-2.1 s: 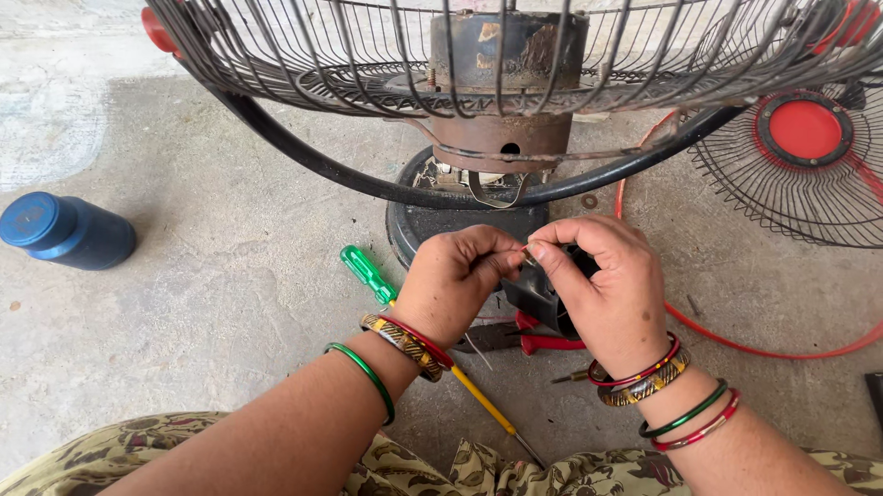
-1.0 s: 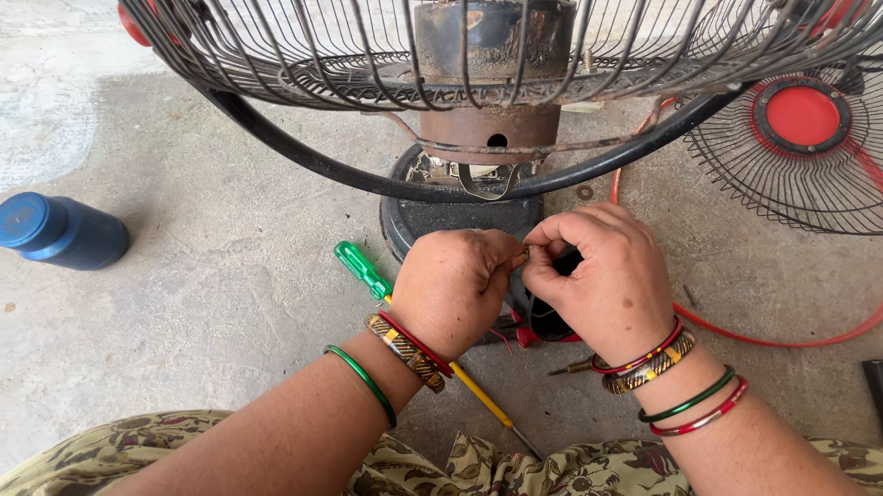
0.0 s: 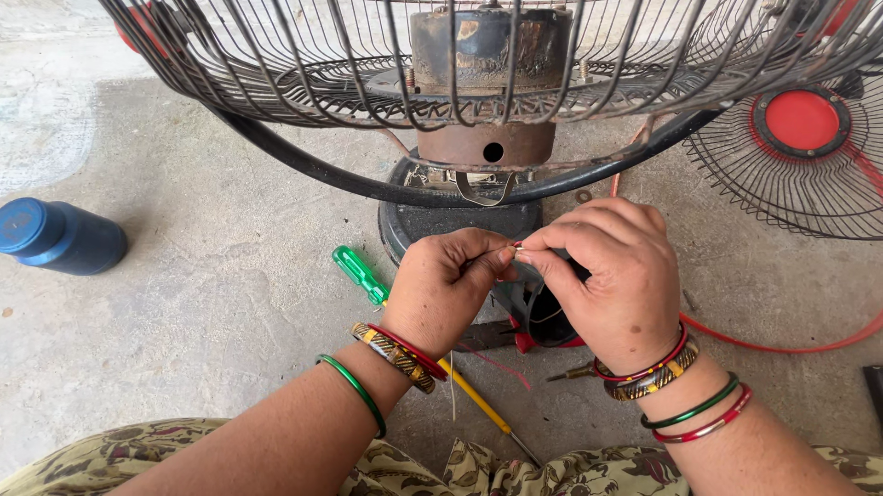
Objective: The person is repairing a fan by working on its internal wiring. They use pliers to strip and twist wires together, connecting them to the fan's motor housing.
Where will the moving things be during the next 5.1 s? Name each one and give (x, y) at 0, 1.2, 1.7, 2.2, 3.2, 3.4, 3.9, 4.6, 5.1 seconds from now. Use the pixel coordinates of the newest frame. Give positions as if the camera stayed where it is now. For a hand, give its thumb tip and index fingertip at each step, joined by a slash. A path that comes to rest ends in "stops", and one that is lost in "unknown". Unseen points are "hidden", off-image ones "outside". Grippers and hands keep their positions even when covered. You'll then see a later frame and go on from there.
red-handled pliers: (513, 335) (513, 335) (513, 335) (521, 331) (662, 278) (569, 274) (568, 294) (563, 292) (551, 305)
thin red and white wires: (516, 248) (519, 265) (499, 261) (503, 263) (473, 236) (477, 239) (487, 248) (480, 259) (465, 273)
left hand: (508, 254)/(515, 251) (498, 271)/(515, 263) (487, 250)/(495, 245) (479, 257)/(494, 250) (462, 239)/(480, 235) (467, 242)/(467, 221) (473, 233)/(473, 233) (460, 239)/(464, 207) (452, 248)/(457, 201)
right hand: (525, 253)/(537, 241) (536, 261)/(532, 258) (544, 335)/(541, 319) (550, 379)/(538, 335) (814, 358)/(712, 303) (689, 349)/(601, 322) (605, 409)/(617, 347) (612, 386)/(603, 316) (602, 402)/(598, 333)

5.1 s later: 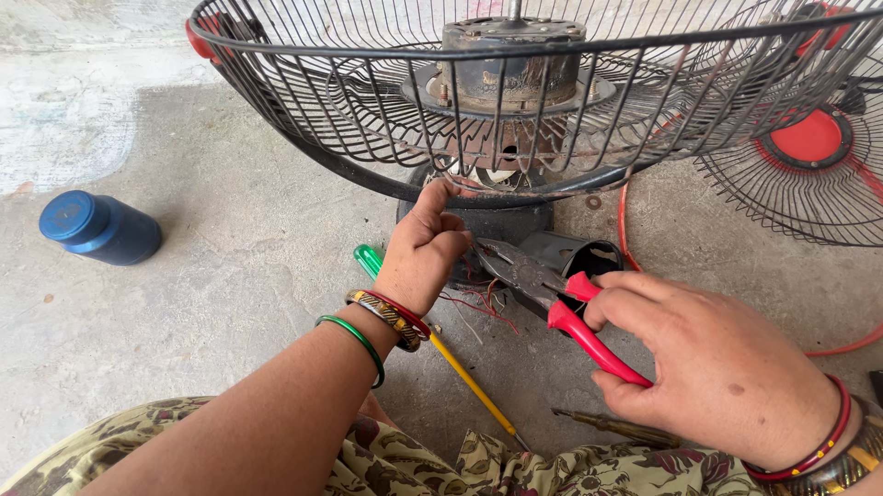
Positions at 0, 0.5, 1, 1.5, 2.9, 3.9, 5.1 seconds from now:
red-handled pliers: (555, 293) (555, 342) (512, 269) (500, 250) (561, 272) (544, 284) (520, 271)
thin red and white wires: (476, 251) (474, 241) (503, 313) (503, 313) (481, 253) (465, 262) (440, 242)
left hand: (463, 239)/(469, 196) (453, 234)/(473, 206) (519, 233)/(530, 260) (496, 206)/(506, 236) (459, 241)/(474, 192) (467, 217)/(471, 189) (452, 193)/(445, 180)
right hand: (600, 380)/(597, 317) (602, 360)/(601, 340) (550, 309)/(552, 283) (516, 355)/(554, 328) (619, 351)/(639, 324) (609, 350)/(607, 266) (558, 364)/(608, 302)

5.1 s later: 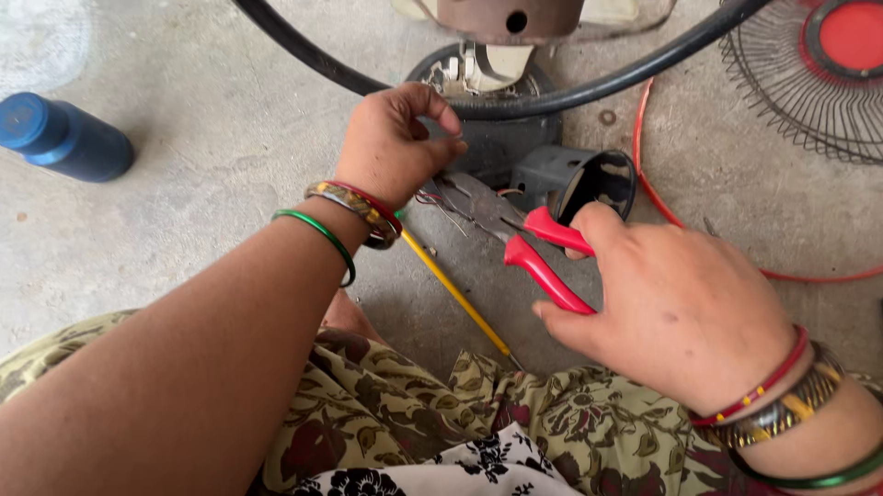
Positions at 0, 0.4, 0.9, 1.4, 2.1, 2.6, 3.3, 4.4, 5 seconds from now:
red-handled pliers: (516, 231) (502, 289) (519, 346) (537, 319) (547, 266) (550, 257) (531, 322) (527, 296) (527, 296)
thin red and white wires: (433, 196) (449, 243) (417, 259) (430, 232) (464, 217) (471, 196) (465, 205) (498, 207) (506, 219)
left hand: (449, 155)/(441, 141) (444, 216)/(453, 214) (390, 182)/(400, 177) (411, 176)/(423, 168) (444, 193)/(467, 190) (462, 196)/(472, 212) (451, 205)/(483, 187) (493, 200)/(510, 183) (489, 188)/(506, 174)
right hand: (551, 318)/(602, 258) (550, 373)/(592, 332) (594, 421)/(608, 343) (620, 388)/(625, 322) (592, 298)/(632, 291) (599, 265)/(623, 277) (561, 328)/(576, 315) (528, 278)/(530, 260) (519, 269)/(518, 266)

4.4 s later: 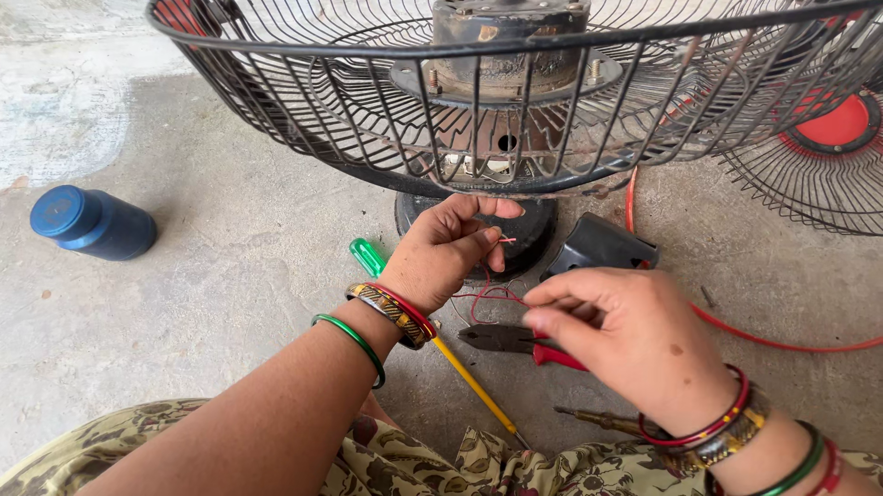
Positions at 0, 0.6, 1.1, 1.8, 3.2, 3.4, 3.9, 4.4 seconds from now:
thin red and white wires: (502, 242) (511, 256) (524, 278) (518, 251) (531, 268) (530, 271) (530, 251) (531, 242)
left hand: (496, 234)/(514, 216) (492, 222)/(511, 207) (518, 253)/(526, 255) (520, 255)/(530, 216) (512, 273)/(523, 274) (503, 276)/(515, 274) (505, 250)/(515, 248) (510, 248)/(516, 246)
right hand: (536, 322)/(537, 300) (525, 311)/(524, 306) (525, 302)/(537, 302) (542, 266)/(535, 250) (547, 278)/(544, 265) (536, 275)/(541, 270) (551, 232)/(550, 223) (541, 248)/(540, 237)

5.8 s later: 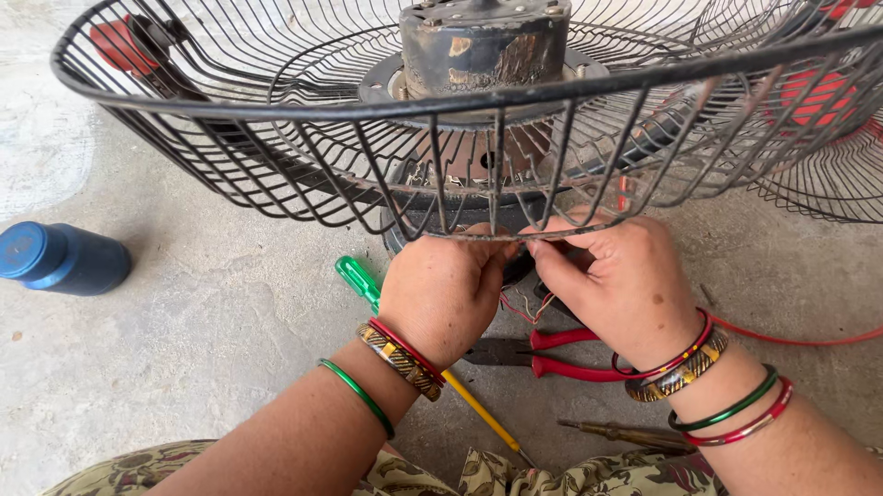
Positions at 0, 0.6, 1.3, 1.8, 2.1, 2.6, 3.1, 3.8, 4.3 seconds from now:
thin red and white wires: (521, 248) (522, 252) (506, 258) (521, 265) (524, 266) (513, 262) (522, 271) (505, 253) (507, 251)
left hand: (505, 256)/(515, 248) (505, 257)/(510, 254) (500, 257)/(495, 234) (505, 272)/(504, 273) (503, 267)/(532, 248) (492, 265)/(513, 252) (494, 282)/(539, 252) (503, 249)/(510, 243) (507, 241)/(500, 241)
right hand: (539, 248)/(533, 232) (539, 249)/(541, 242) (524, 272)/(526, 263) (531, 269)/(532, 260) (547, 250)/(545, 243) (545, 256)/(538, 234) (544, 254)/(534, 251) (539, 246)/(531, 238) (535, 248)/(543, 238)

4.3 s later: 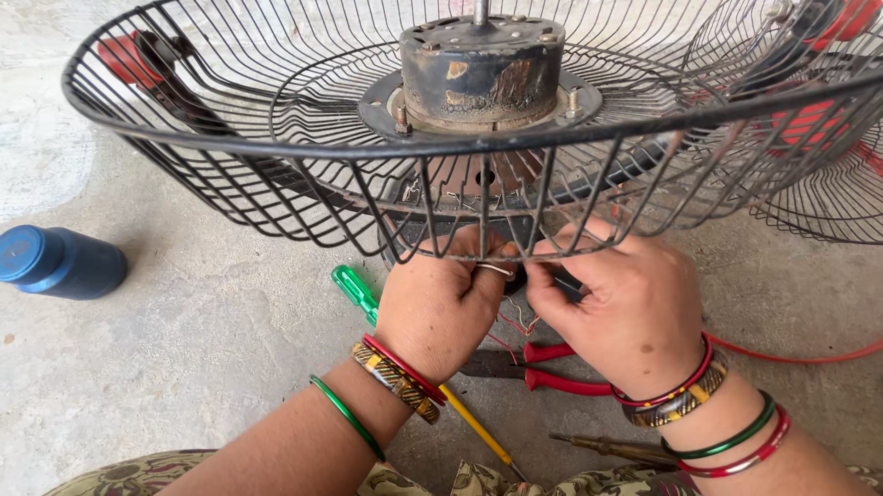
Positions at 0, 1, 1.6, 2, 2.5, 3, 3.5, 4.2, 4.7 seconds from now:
thin red and white wires: (508, 267) (515, 277) (523, 276) (495, 274) (499, 273) (498, 274) (499, 275) (501, 277) (514, 284)
left hand: (508, 257)/(501, 257) (504, 279)/(525, 261) (509, 281)/(532, 257) (489, 265)/(496, 260) (496, 260)/(496, 249) (500, 260)/(494, 253) (506, 260)/(498, 263) (493, 266)/(499, 254) (495, 293)/(525, 270)
right hand: (536, 265)/(544, 255) (538, 274)/(537, 269) (538, 258)/(528, 246) (561, 245)/(541, 232) (546, 265)/(528, 242) (540, 265)/(527, 256) (537, 273)/(523, 256) (539, 270)/(529, 246) (541, 271)/(533, 268)

